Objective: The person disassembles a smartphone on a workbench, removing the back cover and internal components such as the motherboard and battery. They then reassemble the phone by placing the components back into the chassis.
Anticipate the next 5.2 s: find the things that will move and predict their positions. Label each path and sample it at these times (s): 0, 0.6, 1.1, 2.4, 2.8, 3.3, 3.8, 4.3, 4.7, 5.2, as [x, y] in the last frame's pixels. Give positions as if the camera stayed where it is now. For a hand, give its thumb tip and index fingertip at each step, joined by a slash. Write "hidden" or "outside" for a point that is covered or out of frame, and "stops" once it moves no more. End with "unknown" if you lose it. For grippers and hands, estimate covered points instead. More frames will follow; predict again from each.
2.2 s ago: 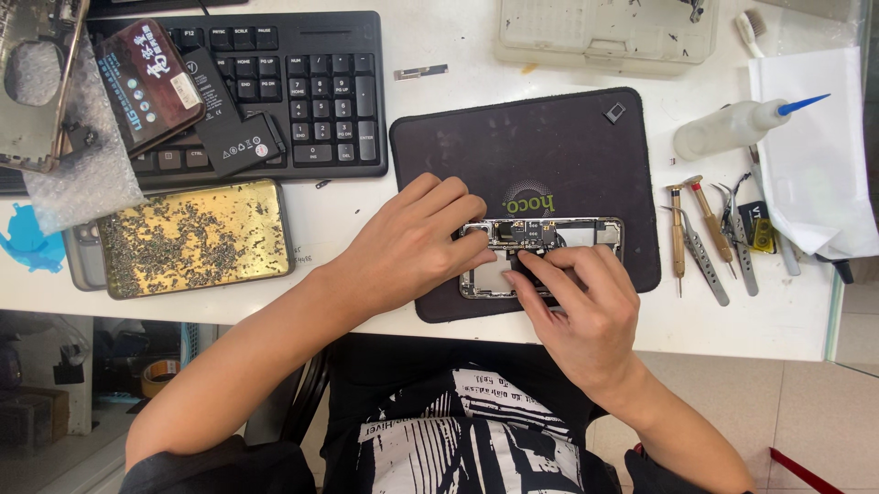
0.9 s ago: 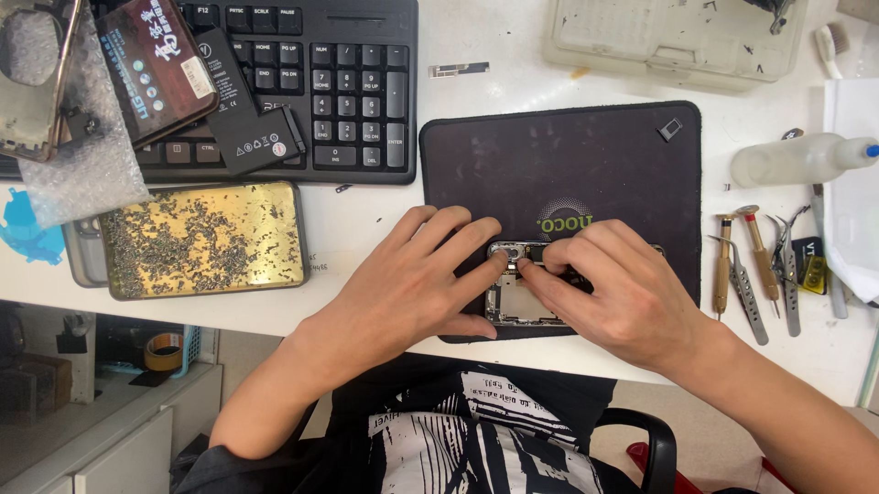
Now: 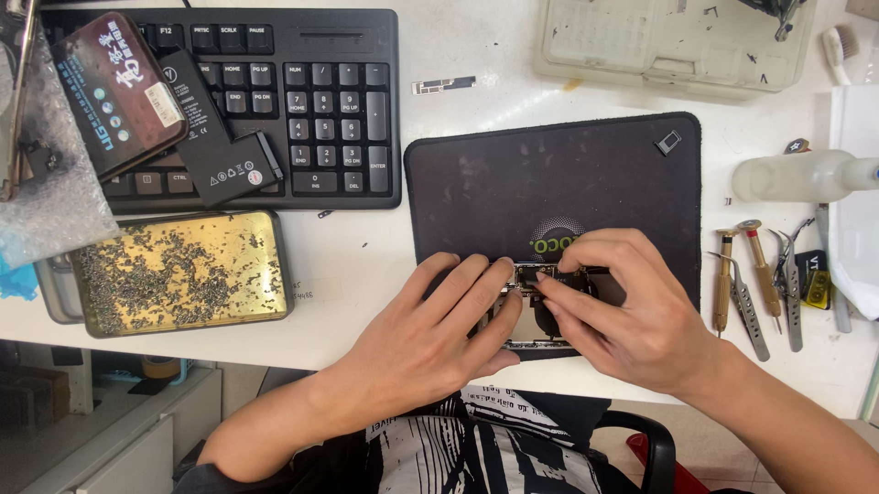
open smartphone chassis: [549, 305] [555, 306] [559, 306] [565, 308] [563, 308] [568, 308] [567, 306] [567, 302] stops
left hand: [512, 362]/[509, 296] [518, 359]/[520, 284] [516, 360]/[516, 289] [515, 366]/[511, 292] [516, 363]/[510, 295] [518, 364]/[518, 293] [514, 363]/[524, 304] [497, 352]/[535, 311] [504, 351]/[530, 307] [508, 356]/[536, 304]
right hand: [552, 307]/[540, 282] [562, 308]/[547, 275] [581, 315]/[587, 274] [584, 326]/[567, 300] [578, 332]/[565, 302] [546, 346]/[541, 312] [541, 344]/[542, 306] [559, 356]/[561, 323] [579, 348]/[581, 318] [587, 340]/[586, 311]

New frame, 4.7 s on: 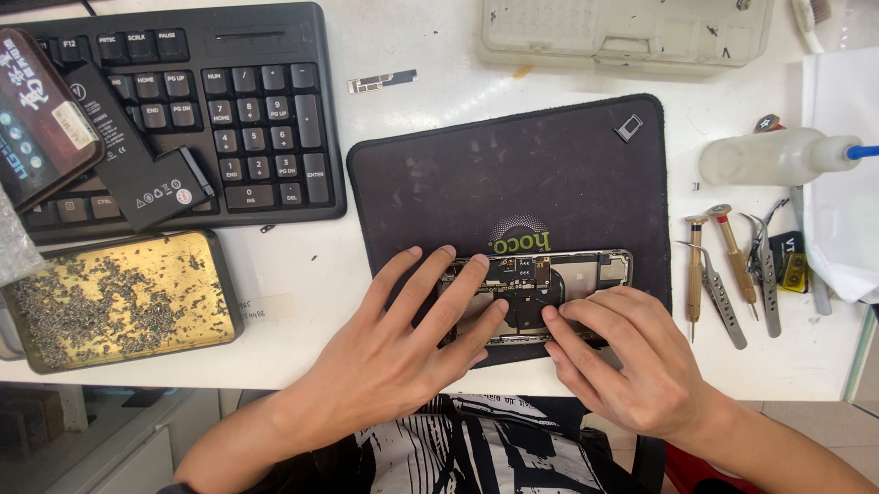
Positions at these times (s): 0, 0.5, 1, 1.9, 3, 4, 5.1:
left hand: [472, 355]/[495, 309] [477, 359]/[502, 305] [484, 361]/[503, 300] [482, 354]/[501, 298] [473, 349]/[503, 297] [482, 364]/[498, 296] [485, 355]/[480, 281]
right hand: [551, 346]/[550, 316] [559, 337]/[555, 308] [560, 338]/[555, 309] [563, 332]/[559, 299] [525, 320]/[515, 290] [527, 307]/[508, 278] [530, 305]/[502, 276]

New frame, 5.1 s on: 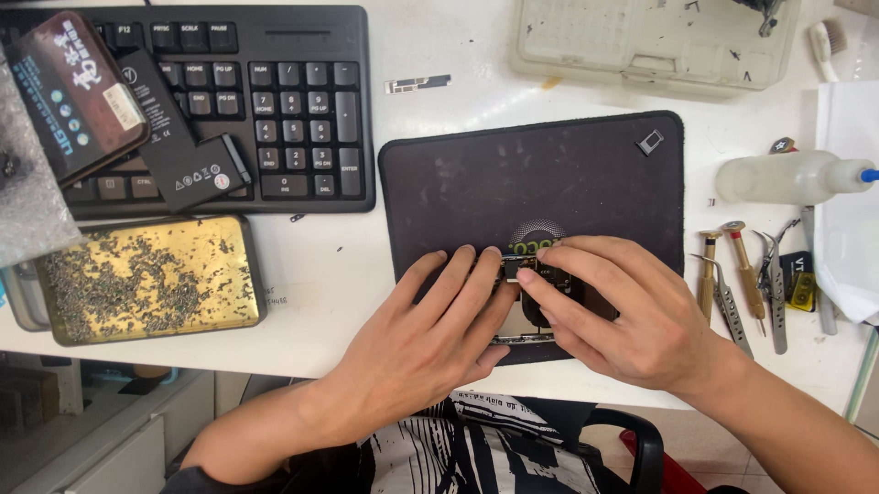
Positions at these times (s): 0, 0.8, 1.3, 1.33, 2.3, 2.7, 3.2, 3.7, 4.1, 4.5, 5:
left hand: [500, 351]/[500, 277] [506, 354]/[486, 293] [506, 352]/[502, 272] [505, 351]/[504, 271] [505, 356]/[512, 269] [488, 357]/[516, 272] [487, 363]/[508, 279] [481, 363]/[494, 268] [481, 364]/[481, 273] [473, 360]/[477, 276] [466, 356]/[478, 282]
right hand: [548, 304]/[524, 273] [532, 304]/[524, 280] [550, 315]/[532, 286] [546, 316]/[530, 287] [567, 296]/[552, 268] [532, 316]/[519, 301] [504, 311]/[507, 298] [510, 309]/[503, 291] stops

